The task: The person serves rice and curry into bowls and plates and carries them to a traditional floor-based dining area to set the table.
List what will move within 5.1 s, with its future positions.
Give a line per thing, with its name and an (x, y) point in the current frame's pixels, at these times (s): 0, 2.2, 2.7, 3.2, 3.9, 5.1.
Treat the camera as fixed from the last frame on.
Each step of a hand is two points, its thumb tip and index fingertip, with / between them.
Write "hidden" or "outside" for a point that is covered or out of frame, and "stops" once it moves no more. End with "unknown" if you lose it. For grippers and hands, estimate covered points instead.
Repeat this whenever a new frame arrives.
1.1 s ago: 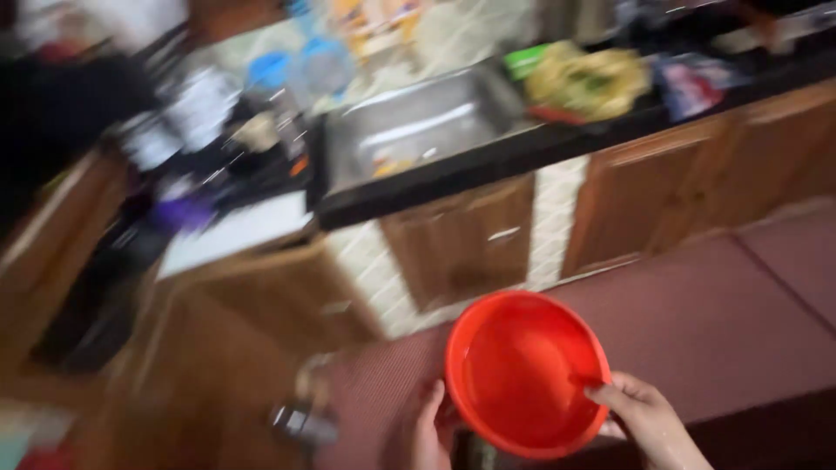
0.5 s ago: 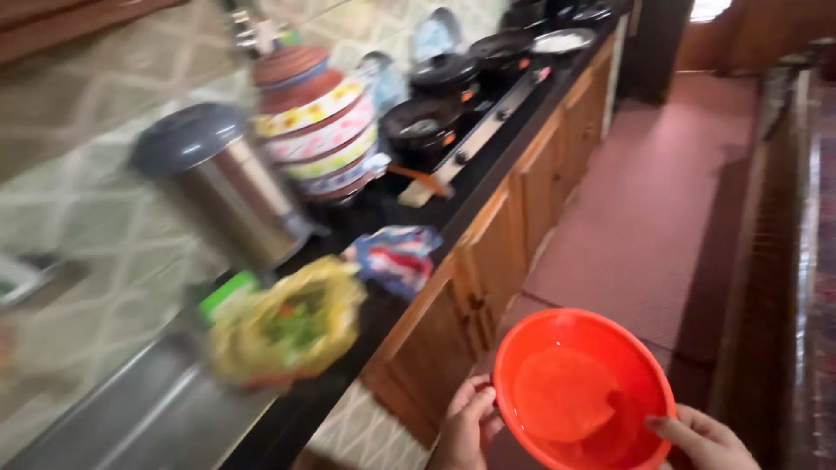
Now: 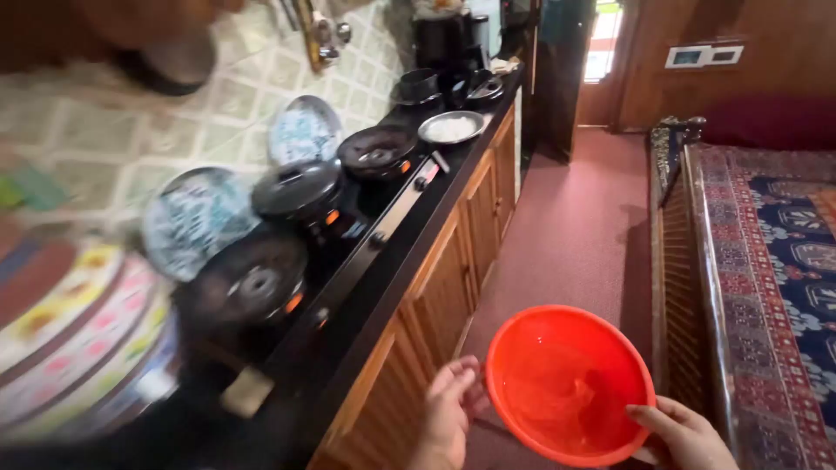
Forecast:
red plastic bowl: (570, 385) (735, 101) (819, 124) outside outside hidden
metal plate of plain rice: (451, 127) hidden outside outside outside hidden
right hand: (636, 408)/(628, 404) (741, 108)/(740, 112) (800, 127)/(800, 132) unknown

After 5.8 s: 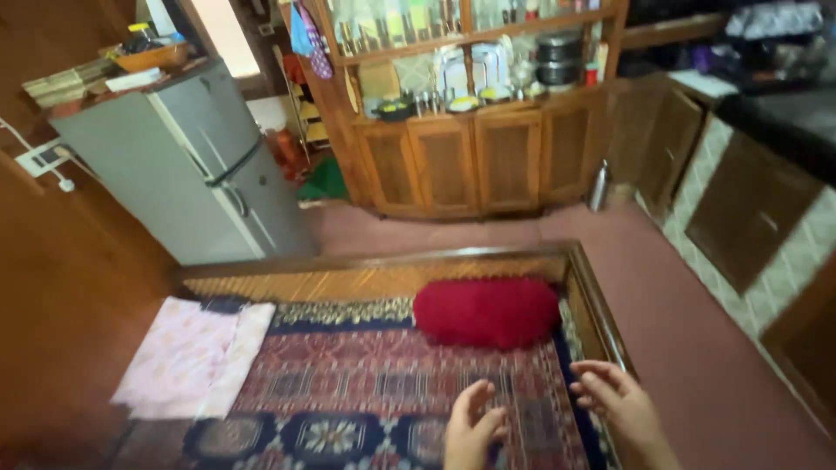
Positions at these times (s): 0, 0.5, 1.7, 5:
metal plate of rice, curry and green chilies: (494, 94) (494, 94) (494, 94) (256, 456)
left hand: (497, 404)/(483, 377) (472, 237)/(469, 230) (424, 116)/(424, 119) unknown
right hand: (591, 369)/(578, 366) (527, 204)/(521, 207) (493, 89)/(490, 91) (282, 416)/(266, 424)

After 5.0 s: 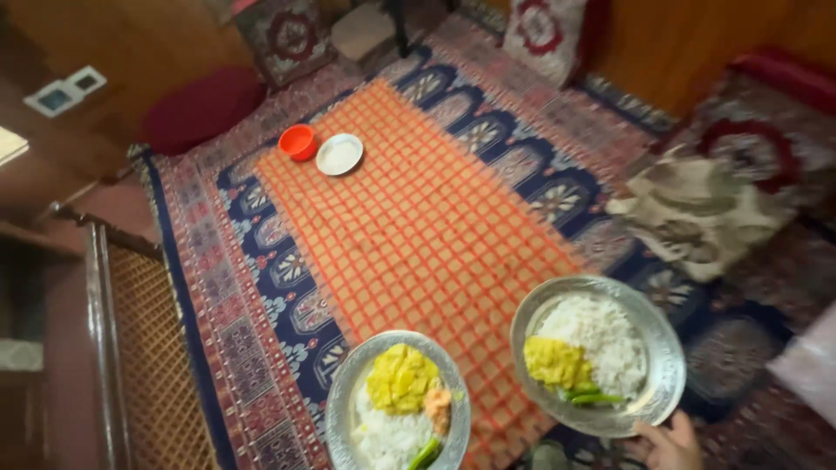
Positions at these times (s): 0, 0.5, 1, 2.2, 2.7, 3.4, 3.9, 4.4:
metal plate of rice, curry and green chilies: (597, 355) (516, 291) (504, 290) outside hidden hidden hidden hidden
right hand: (639, 417)/(652, 390) (532, 335)/(543, 322) (512, 327)/(525, 318) unknown

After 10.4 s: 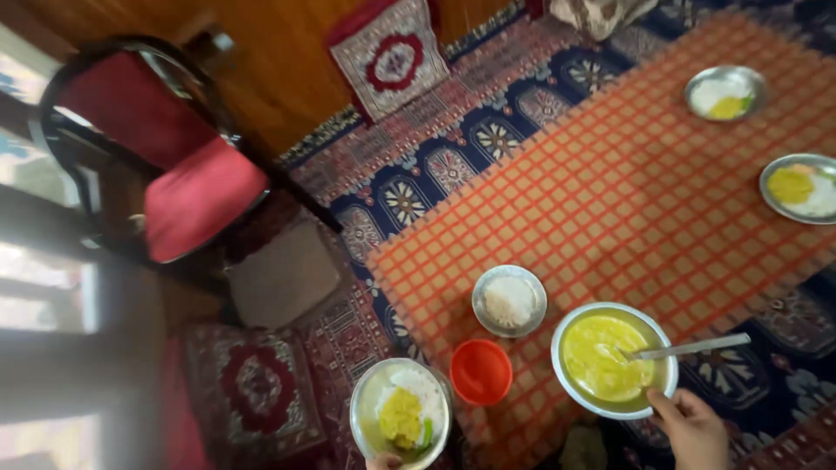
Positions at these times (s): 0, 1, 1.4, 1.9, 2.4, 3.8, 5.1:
red plastic bowl: (481, 372) (482, 389) (492, 390) (464, 255) (441, 229) (427, 244) (440, 233)
metal plate of plain rice: (509, 300) (509, 300) (509, 300) (509, 300) (509, 300) (488, 227) (491, 217)
footed metal bowl of rice and curry: (400, 413) (412, 372) stops
steel bowl of yellow curry with spoon: (614, 360) (552, 279) (567, 289) (566, 265) (525, 230) (548, 216) (548, 216)
left hand: outside/(384, 442) (463, 416)/(456, 404) (470, 421)/(465, 407) (447, 287)/(446, 283) (433, 252)/(432, 247) (409, 265)/(409, 262) (446, 337)/(442, 330)
right hand: (657, 397)/(666, 415) (575, 304)/(579, 311) (590, 314)/(595, 322) (586, 288)/(589, 291) (540, 243)/(544, 244) (511, 249)/(512, 247) (527, 338)/(548, 325)

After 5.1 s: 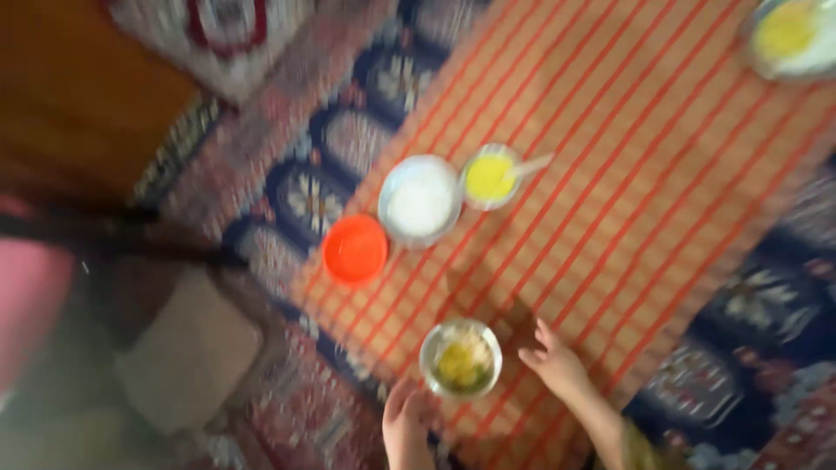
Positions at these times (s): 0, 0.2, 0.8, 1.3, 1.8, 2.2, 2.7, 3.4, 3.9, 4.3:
left hand: (416, 397)/(409, 383) (464, 385)/(467, 356) unknown
right hand: (523, 355)/(544, 322) (679, 356)/(683, 324) unknown

